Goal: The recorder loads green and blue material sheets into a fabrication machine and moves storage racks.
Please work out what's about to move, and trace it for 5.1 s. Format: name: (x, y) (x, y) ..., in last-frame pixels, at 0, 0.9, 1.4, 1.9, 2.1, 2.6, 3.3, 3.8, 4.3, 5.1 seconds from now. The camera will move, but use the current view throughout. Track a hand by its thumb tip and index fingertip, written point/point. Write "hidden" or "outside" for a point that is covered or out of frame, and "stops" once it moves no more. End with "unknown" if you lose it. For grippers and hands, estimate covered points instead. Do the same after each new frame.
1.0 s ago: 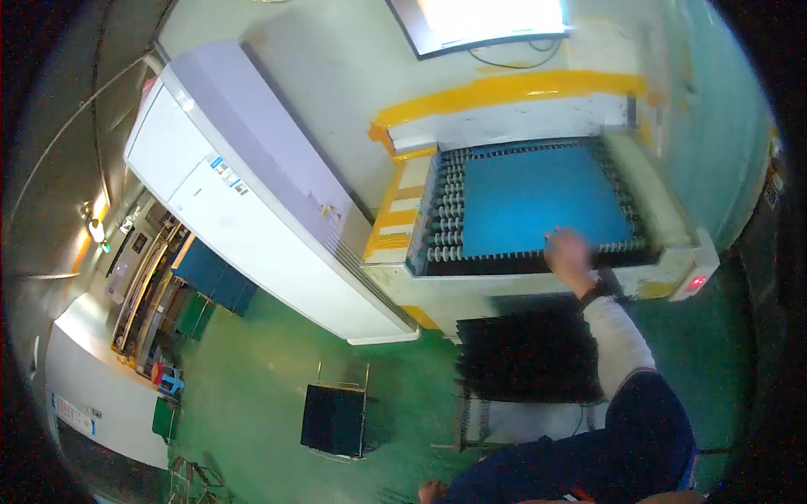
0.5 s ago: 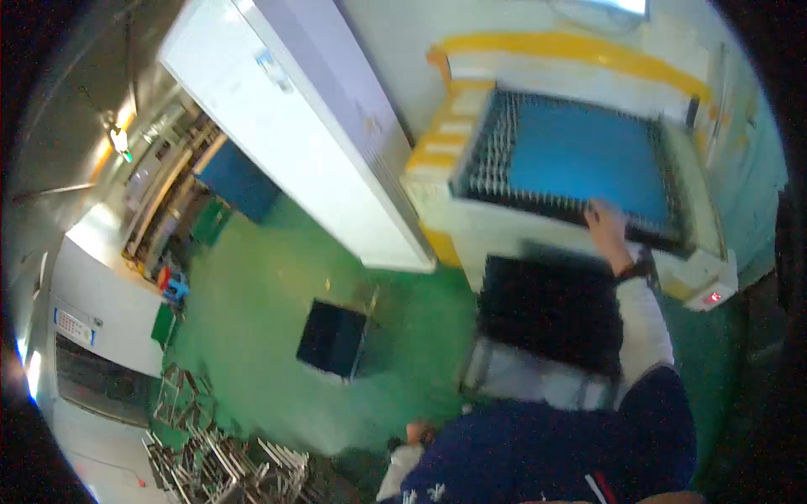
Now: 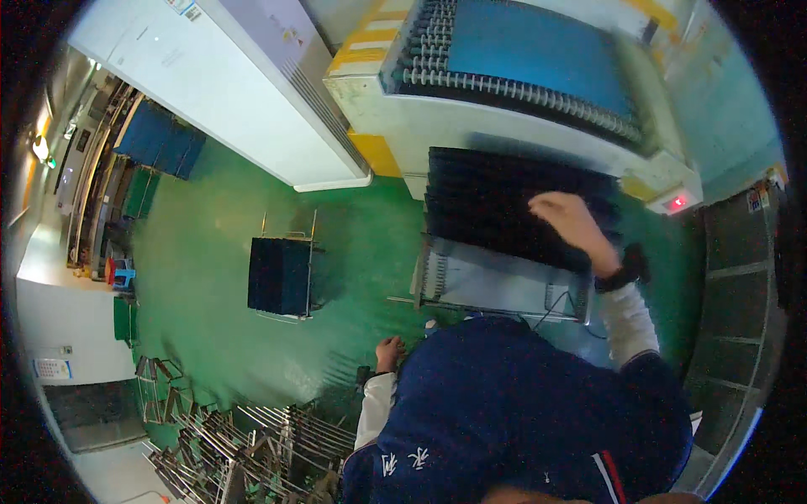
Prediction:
blue material sheet: hidden (512, 257) (509, 257) (523, 259) (560, 220) (558, 167) (539, 142) (540, 125) (532, 117) (539, 106)
left hand: (398, 337)/(400, 338) (399, 351)/(399, 351) (406, 325)/(409, 327) (465, 291)/(466, 287) (488, 285)/(491, 280) (495, 271)/(503, 265) (501, 204)/(508, 200) (507, 182)/(509, 179) (505, 179)/(505, 176) (511, 163)/(510, 165)
right hand: (540, 209)/(538, 204) (528, 265)/(535, 263) (529, 263)/(533, 261) (549, 263)/(555, 257) (642, 233)/(649, 209) (642, 119)/(642, 104) (690, 227)/(685, 229) (653, 260)/(649, 262) (629, 243)/(630, 247) (620, 262)/(618, 265)

